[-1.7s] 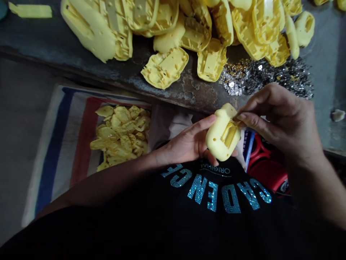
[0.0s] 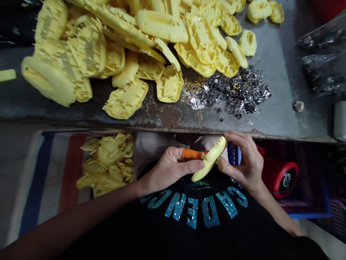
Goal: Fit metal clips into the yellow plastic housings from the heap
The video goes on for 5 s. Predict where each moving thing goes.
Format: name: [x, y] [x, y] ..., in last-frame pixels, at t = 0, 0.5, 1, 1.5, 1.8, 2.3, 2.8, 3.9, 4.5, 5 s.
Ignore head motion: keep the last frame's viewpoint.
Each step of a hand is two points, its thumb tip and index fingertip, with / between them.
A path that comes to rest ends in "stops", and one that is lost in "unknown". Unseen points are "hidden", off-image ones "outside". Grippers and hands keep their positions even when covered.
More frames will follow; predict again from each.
yellow plastic housing: [209, 159] [184, 139] [185, 140] [190, 145] [189, 150] [186, 150] [186, 148] [188, 154] [157, 150] hidden
small metal clip: hidden [221, 118] [220, 121] [207, 138] [198, 141] hidden hidden hidden hidden hidden
left hand: [208, 163]/[208, 160] [177, 138]/[189, 121] [171, 135]/[195, 127] [174, 136]/[200, 132] [172, 140]/[203, 134] [172, 137]/[202, 142] [172, 143]/[198, 136] [180, 165]/[193, 139] [147, 159]/[162, 150] [109, 167]/[105, 157]
right hand: [215, 157]/[221, 137] [224, 123]/[220, 124] [222, 123]/[222, 122] [211, 140]/[207, 141] [205, 143]/[196, 144] [202, 145]/[189, 144] [206, 142]/[199, 132] [191, 153]/[189, 127] [165, 142]/[155, 122] [180, 92]/[179, 95]

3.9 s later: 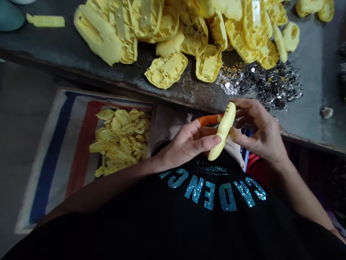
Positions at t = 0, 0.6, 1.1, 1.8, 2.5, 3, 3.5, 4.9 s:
yellow plastic housing: [222, 131] [189, 123] hidden hidden hidden hidden hidden hidden
yellow plastic housing: [209, 64] [209, 64] [211, 60] [239, 119] [219, 115] [224, 120] [226, 129] [226, 131]
small metal clip: hidden hidden hidden [290, 116] [274, 117] [267, 115] [245, 117] [239, 122]
left hand: [221, 136]/[226, 119] [183, 128]/[189, 127] [133, 134]/[129, 124] [240, 114]/[238, 100] [220, 87]/[233, 101] [229, 96]/[243, 109] [233, 103]/[246, 116] [234, 107]/[245, 117]
right hand: [224, 131]/[228, 106] [198, 117]/[195, 95] [219, 72]/[216, 75] [252, 133]/[247, 119] [272, 119]/[273, 118] [267, 121]/[265, 120] [242, 129]/[239, 124] [242, 129]/[239, 124]

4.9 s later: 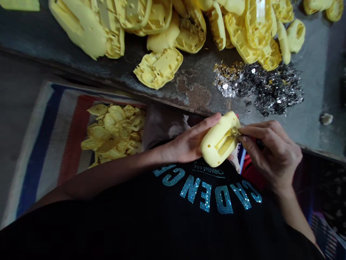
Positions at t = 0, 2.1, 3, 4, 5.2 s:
yellow plastic housing: [221, 139] [221, 189] [219, 133] [221, 141] [223, 145]
small metal clip: hidden [251, 113] [250, 123] [242, 126] hidden
left hand: [229, 115]/[242, 123] [202, 219]/[236, 170] [219, 113]/[234, 119] [224, 117]/[241, 122] unknown
right hand: [238, 137]/[234, 133] [256, 113]/[254, 115] [250, 127]/[249, 125] [245, 131]/[240, 122] [237, 141]/[244, 129]

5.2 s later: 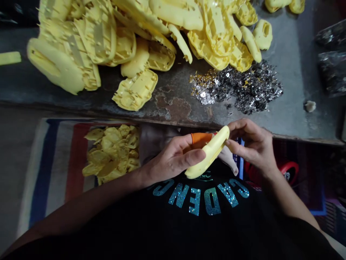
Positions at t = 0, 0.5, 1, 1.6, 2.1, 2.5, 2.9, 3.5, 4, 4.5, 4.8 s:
yellow plastic housing: [208, 152] [184, 114] [202, 129] [208, 144] [208, 142] [213, 142] [218, 139] [177, 117] [188, 124] [202, 135] [203, 138]
small metal clip: hidden [231, 113] [232, 125] [218, 136] [216, 135] hidden hidden hidden hidden hidden hidden
small metal clip: hidden hidden hidden hidden hidden hidden hidden hidden [220, 110] [216, 118] [216, 125]
right hand: [219, 147]/[226, 134] [229, 121]/[227, 120] [231, 128]/[231, 126] [219, 144]/[217, 143] [221, 143]/[210, 141] [216, 144]/[219, 114] [214, 143]/[221, 119] [214, 102]/[216, 106] [222, 108]/[221, 111] [219, 119]/[218, 122] [217, 126]/[217, 126]

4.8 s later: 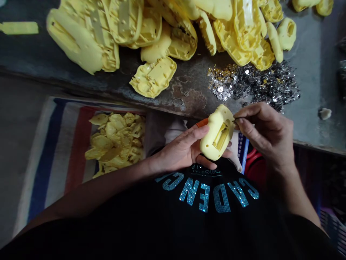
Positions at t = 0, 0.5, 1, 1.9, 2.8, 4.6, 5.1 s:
yellow plastic housing: [217, 133] [219, 135] [219, 134] [220, 139] [223, 140] hidden hidden
yellow plastic housing: [153, 77] [153, 77] [153, 77] [153, 77] [153, 77] [151, 79] [209, 126]
small metal clip: [234, 121] [228, 126] [233, 124] [229, 131] hidden hidden hidden
left hand: [210, 125]/[224, 118] [214, 124]/[228, 121] [214, 123]/[231, 123] [216, 130]/[232, 123] [220, 131]/[233, 124] unknown
right hand: [236, 121]/[235, 122] [232, 126]/[231, 126] [236, 121]/[236, 122] [227, 131]/[233, 136] [232, 129]/[239, 136] [169, 91]/[168, 95] [212, 135]/[215, 133]

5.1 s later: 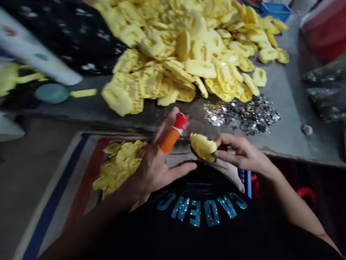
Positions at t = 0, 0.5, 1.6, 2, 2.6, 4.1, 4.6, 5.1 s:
yellow plastic housing: [203, 147] hidden [216, 145] [215, 153] [214, 157] [210, 165] [205, 178] [215, 161]
small metal clip: hidden [255, 134] [255, 138] [231, 141] [227, 145] hidden hidden hidden
right hand: [208, 154]/[211, 152] [255, 138]/[252, 137] [255, 141]/[254, 140] [232, 147]/[230, 147] [231, 148]/[226, 147] [222, 153]/[221, 142] unknown

